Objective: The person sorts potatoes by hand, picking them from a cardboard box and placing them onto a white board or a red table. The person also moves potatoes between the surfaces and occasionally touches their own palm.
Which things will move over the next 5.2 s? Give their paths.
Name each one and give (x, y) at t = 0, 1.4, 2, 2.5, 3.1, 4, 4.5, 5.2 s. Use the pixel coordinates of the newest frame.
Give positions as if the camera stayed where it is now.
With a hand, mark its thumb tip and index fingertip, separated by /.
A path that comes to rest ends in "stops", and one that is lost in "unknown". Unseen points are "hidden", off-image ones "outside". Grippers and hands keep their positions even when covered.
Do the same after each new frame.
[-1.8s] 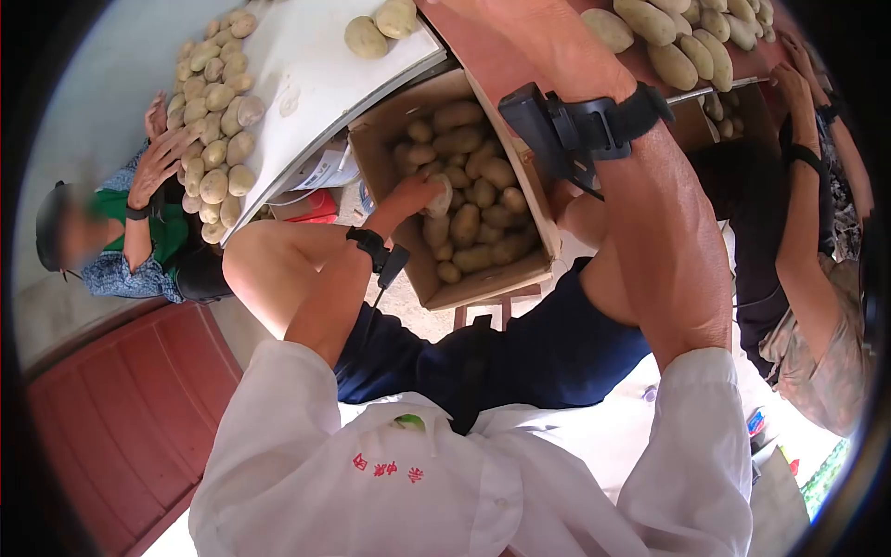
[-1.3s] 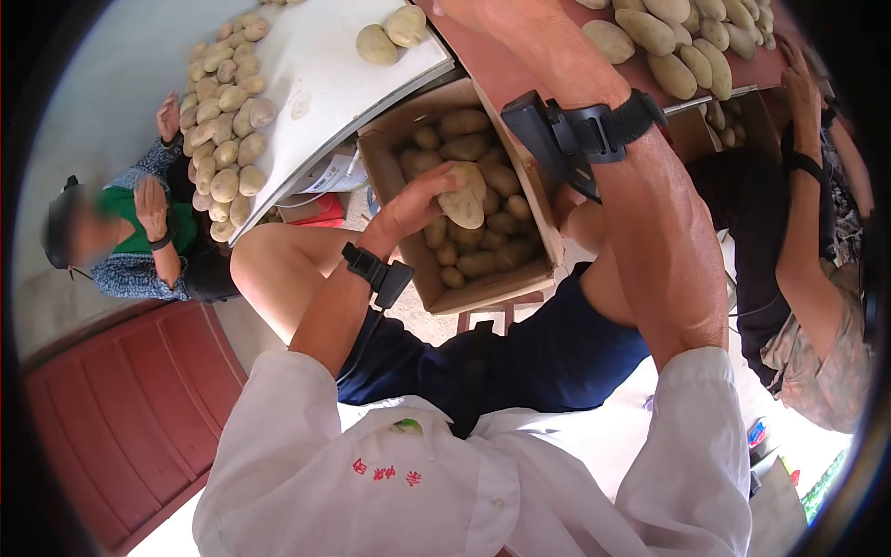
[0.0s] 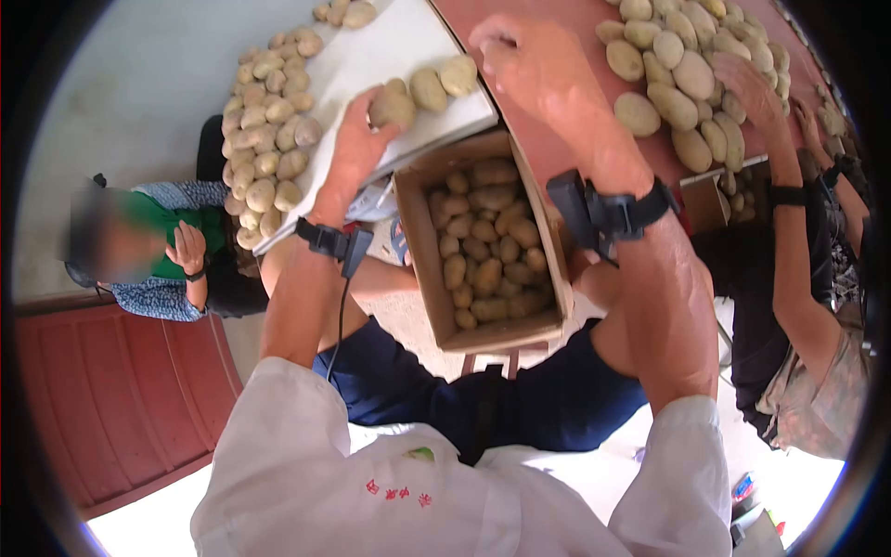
oblong potato: hidden hidden hidden (469, 244) (338, 132) (429, 46) (423, 40) hidden
left hand: (400, 125)/(382, 88) (494, 281)/(482, 267) (498, 288)/(489, 268) (487, 257)/(466, 235) (348, 122)/(333, 132) (428, 46)/(432, 31) (411, 37)/(408, 31) (494, 213)/(495, 202)
right hand: (497, 45)/(481, 43) (513, 39)/(501, 41) (511, 39)/(502, 41) (494, 45)/(487, 40) (492, 51)/(486, 46) (504, 49)/(494, 43) (507, 46)/(501, 39) (513, 35)/(505, 42)

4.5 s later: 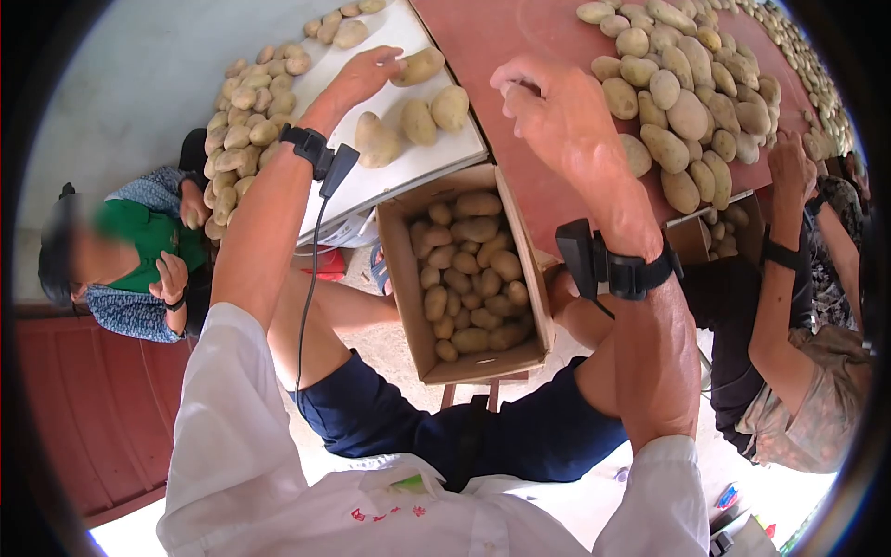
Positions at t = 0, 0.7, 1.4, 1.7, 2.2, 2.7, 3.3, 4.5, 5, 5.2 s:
small yellowish oval potato: hidden hidden hidden hidden (492, 297) (487, 282) (438, 216) hidden hidden hidden
left hand: (405, 63)/(402, 55) (479, 251)/(481, 240) (510, 304)/(520, 278) (500, 308)/(496, 287) (488, 312)/(478, 297) (497, 309)/(484, 284) (444, 225)/(434, 216) (491, 315)/(491, 305) (508, 345)/(500, 322) (502, 342)/(491, 324)
right hand: (513, 88)/(506, 79) (523, 78)/(511, 83) (532, 80)/(522, 83) (534, 84)/(524, 87) (531, 87)/(521, 88) (529, 88)/(519, 90) (525, 96)/(517, 86) unknown

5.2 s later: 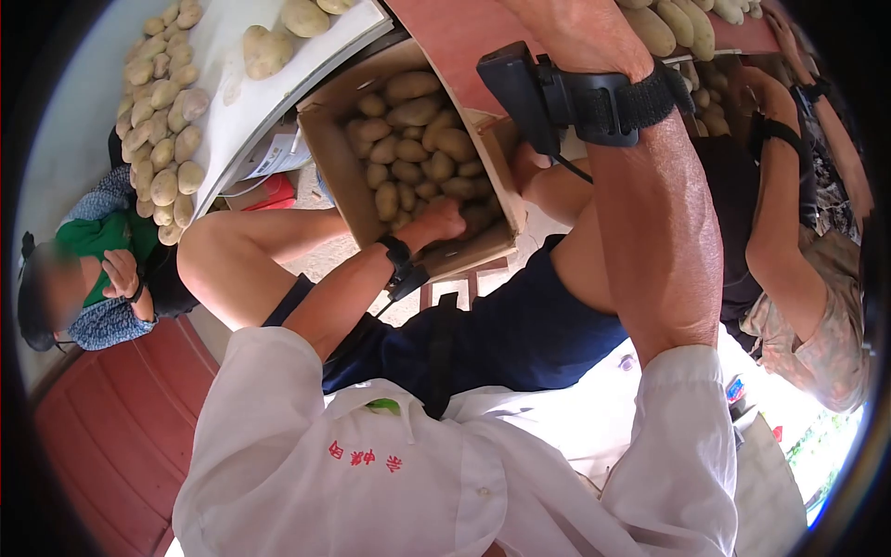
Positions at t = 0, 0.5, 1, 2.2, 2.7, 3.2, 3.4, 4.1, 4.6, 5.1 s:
long potato: (475, 219) (425, 211) (219, 139) (238, 28) stops
medium oval potato: (455, 143) (455, 143) (455, 143) (455, 143) (455, 143) (437, 145) (428, 147) (388, 153) outside outside
left hand: (469, 228)/(455, 210) (415, 222)/(405, 201) (208, 157)/(231, 151) (214, 55)/(224, 54) (375, 161)/(373, 153) (459, 153)/(460, 137) (453, 154)/(456, 138) (405, 170)/(371, 142) outside/(212, 18) (245, 7)/(239, 12)

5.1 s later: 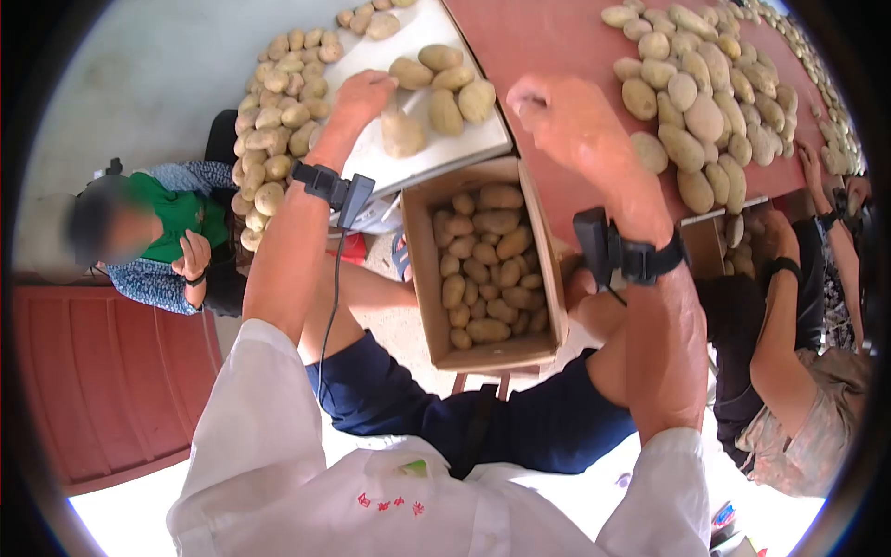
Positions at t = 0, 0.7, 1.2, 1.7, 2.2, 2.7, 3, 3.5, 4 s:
small round potato: hidden hidden hidden hidden hidden (373, 189) (346, 118) (349, 125) (349, 125)
left hand: (393, 81)/(383, 81) (457, 223)/(461, 211) (507, 299)/(519, 280) (514, 284)/(518, 276) (497, 298)/(506, 278) (382, 202)/(373, 175) (351, 133)/(338, 116) (351, 157)/(344, 144) (460, 246)/(462, 234)
right hand: (530, 102)/(521, 105) (526, 97)/(527, 105) (520, 101)/(522, 110) (520, 105)/(521, 102) (520, 105)/(511, 109) (510, 116)/(508, 113) (508, 118)/(506, 119) (504, 118)/(507, 115) (535, 112)/(532, 112)

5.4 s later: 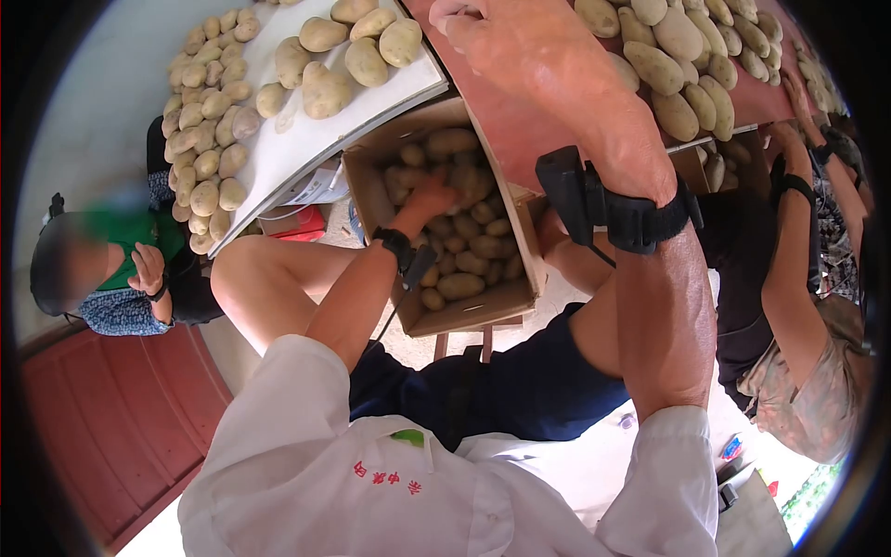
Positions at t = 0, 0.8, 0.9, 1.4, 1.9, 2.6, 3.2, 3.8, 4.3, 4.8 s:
large tapered potato: (464, 184) (349, 195) (281, 165) (284, 119) stops
large oblong potato: (451, 143) (451, 143) (451, 143) (451, 143) (451, 143) (451, 143) (461, 153) (447, 210) (262, 224) (261, 145)
left hand: (460, 196)/(446, 182) (337, 208)/(348, 181) (288, 174)/(277, 160) (303, 142)/(265, 129) (327, 190)/(304, 170) (446, 159)/(430, 142) (457, 177)/(457, 161) (443, 210)/(441, 204) (265, 229)/(266, 217) (267, 161)/(248, 161)

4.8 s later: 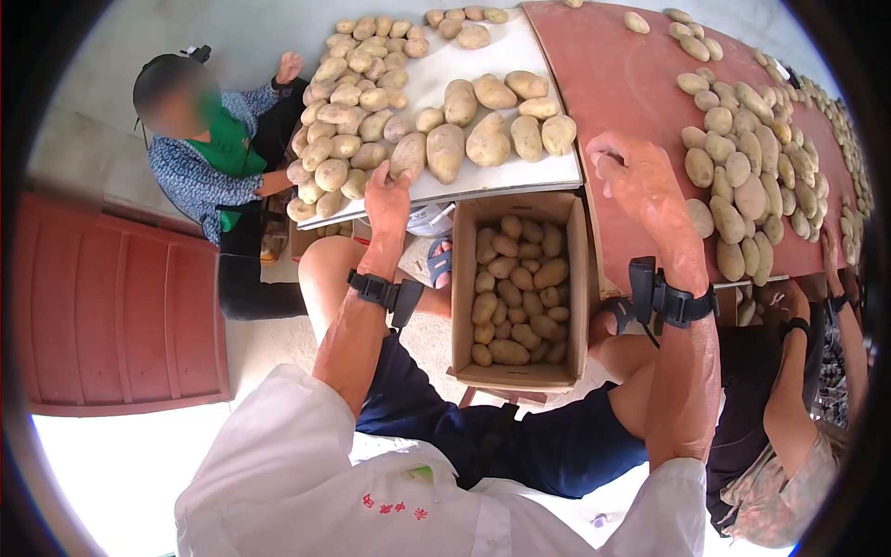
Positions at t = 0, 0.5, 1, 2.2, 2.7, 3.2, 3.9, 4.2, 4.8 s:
large yellow oval potato: (551, 274) (551, 274) (551, 274) (551, 282) (609, 169) (633, 169) (621, 149) (595, 105) (570, 87)
left hand: (407, 174)/(385, 164) (428, 209)/(418, 192) (544, 277)/(543, 269) (554, 289)/(545, 272) (609, 201)/(591, 157) (578, 159)/(583, 151) (546, 213)/(548, 195) (544, 206)/(545, 190) (515, 158)/(515, 148)
right hand: (604, 159)/(599, 155) (598, 153)/(600, 152) (628, 161)/(623, 158) (631, 170)/(627, 160) (613, 175)/(623, 164) (619, 158)/(650, 140) (608, 168)/(638, 134) (585, 116)/(608, 90) (577, 108)/(604, 97)

